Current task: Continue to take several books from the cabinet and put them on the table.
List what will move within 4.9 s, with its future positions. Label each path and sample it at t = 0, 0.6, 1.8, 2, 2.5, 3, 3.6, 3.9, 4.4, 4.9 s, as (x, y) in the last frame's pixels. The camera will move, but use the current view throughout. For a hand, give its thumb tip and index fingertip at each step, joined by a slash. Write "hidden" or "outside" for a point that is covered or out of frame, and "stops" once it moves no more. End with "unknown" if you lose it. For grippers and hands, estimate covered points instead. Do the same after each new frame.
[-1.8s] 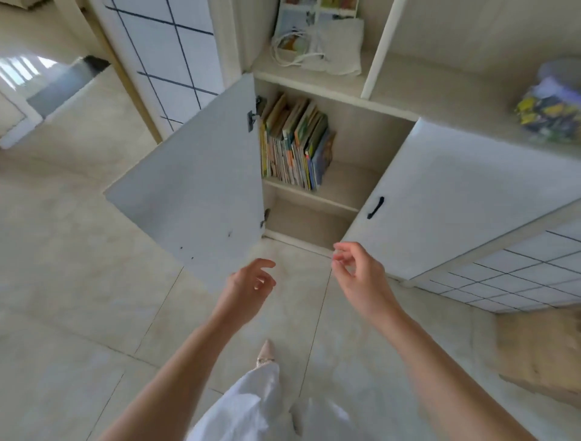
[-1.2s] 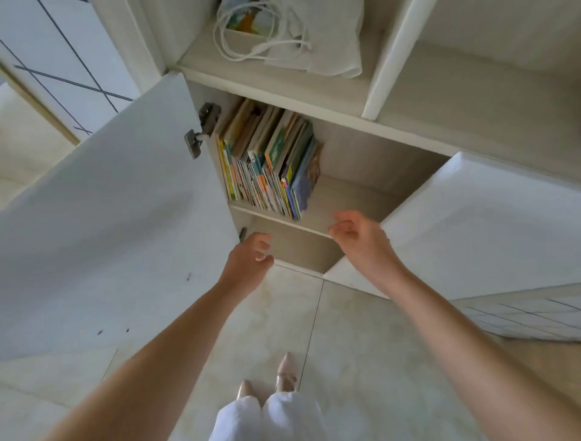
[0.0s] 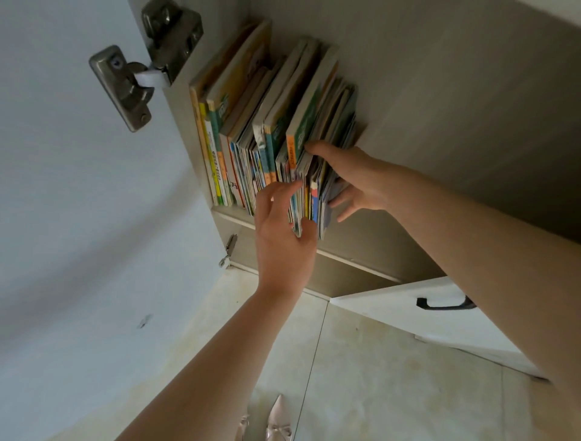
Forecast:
bunch of picture books with blue and orange cover: (330, 156) (360, 173) (350, 219) (342, 220) (333, 228) (313, 249) (305, 264) (311, 345) outside hidden
left hand: (303, 218)/(299, 182) (343, 238)/(322, 195) (331, 288)/(316, 254) (327, 291)/(310, 255) (314, 272)/(298, 250) (289, 280)/(284, 268) (278, 305)/(267, 270) (246, 383)/(196, 328) unknown
right hand: (296, 145)/(325, 161) (350, 178)/(351, 171) (339, 229)/(349, 224) (327, 234)/(341, 228) (364, 248)/(368, 221) (334, 245)/(332, 184) (359, 270)/(352, 223) (386, 342)/(378, 301) outside unknown

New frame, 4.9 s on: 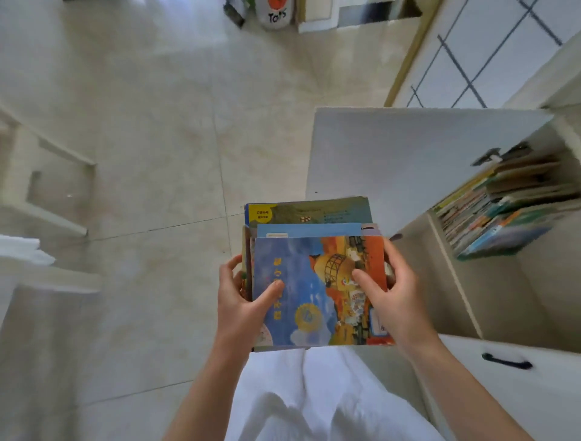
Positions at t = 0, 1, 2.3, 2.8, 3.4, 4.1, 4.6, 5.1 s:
bunch of picture books with blue and orange cover: (316, 277) outside outside outside outside outside outside outside
left hand: (280, 283)/(250, 256) outside outside outside outside outside outside outside
right hand: (355, 268)/(369, 234) outside outside outside outside outside outside outside

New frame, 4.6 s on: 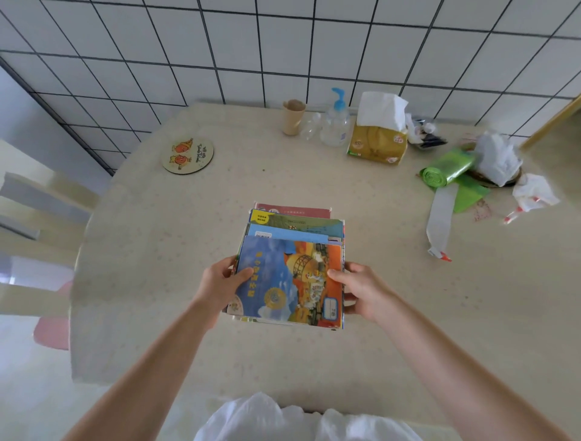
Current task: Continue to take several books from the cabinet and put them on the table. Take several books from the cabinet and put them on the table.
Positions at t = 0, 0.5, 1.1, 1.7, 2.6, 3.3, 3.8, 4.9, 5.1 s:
left hand: (250, 273)/(251, 267) (248, 274)/(252, 269) (247, 281)/(254, 274) (257, 279)/(247, 244) outside unknown
right hand: (325, 273)/(328, 269) (325, 267)/(325, 266) (325, 284)/(328, 271) (363, 327)/(366, 303) outside unknown

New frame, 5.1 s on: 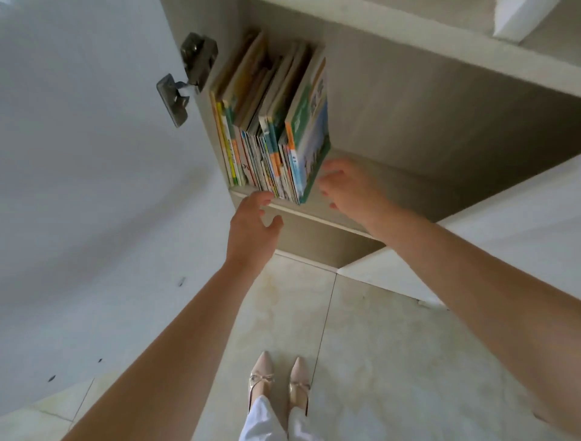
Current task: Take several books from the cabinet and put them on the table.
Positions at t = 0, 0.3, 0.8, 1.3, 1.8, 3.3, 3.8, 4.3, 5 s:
bunch of books with green math textbook cover: (307, 127) (305, 128) (315, 129) (327, 130) (329, 128) (316, 201) (306, 217) (308, 230) (294, 317)
left hand: (279, 215)/(274, 192) (288, 189)/(280, 161) (306, 191)/(299, 154) (301, 198)/(302, 166) (309, 195)/(311, 175) (281, 226)/(277, 203) (273, 227)/(271, 205) (268, 265)/(259, 236) (174, 404)/(175, 359)
right hand: (319, 179)/(317, 174) (278, 119)/(298, 115) (303, 131)/(316, 121) (317, 141)/(324, 136) (316, 140)/(324, 135) (339, 201)/(344, 174) (332, 210)/(335, 200) (340, 245)/(343, 214) (380, 361)/(362, 325)

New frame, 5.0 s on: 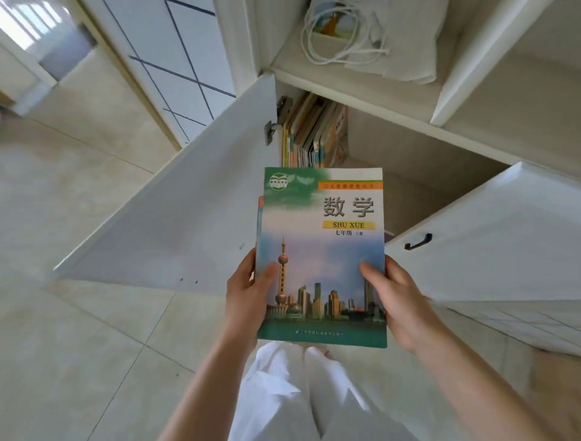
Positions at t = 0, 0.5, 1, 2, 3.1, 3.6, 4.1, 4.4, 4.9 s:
bunch of books with green math textbook cover: (321, 256) (290, 346) outside hidden hidden hidden hidden hidden hidden
left hand: (275, 263)/(277, 246) (252, 389)/(237, 372) outside unknown
right hand: (361, 264)/(356, 250) (325, 314)/(319, 310) outside unknown

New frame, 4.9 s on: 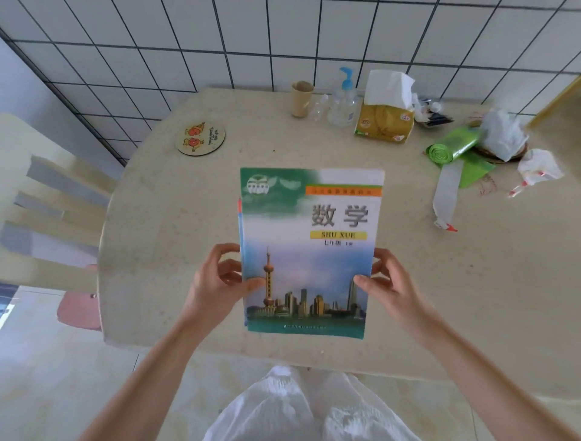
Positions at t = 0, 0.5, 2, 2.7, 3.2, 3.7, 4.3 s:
bunch of books with green math textbook cover: (309, 252) (309, 231) (310, 228) (305, 230) (305, 230) hidden hidden
left hand: (262, 285)/(245, 255) (272, 236)/(263, 226) (271, 236)/(262, 227) (321, 239)/(328, 219) (429, 439)/(454, 440) outside unknown
right hand: (355, 277)/(356, 256) (349, 242)/(348, 239) (340, 254)/(345, 242) (384, 286)/(392, 265) outside outside unknown

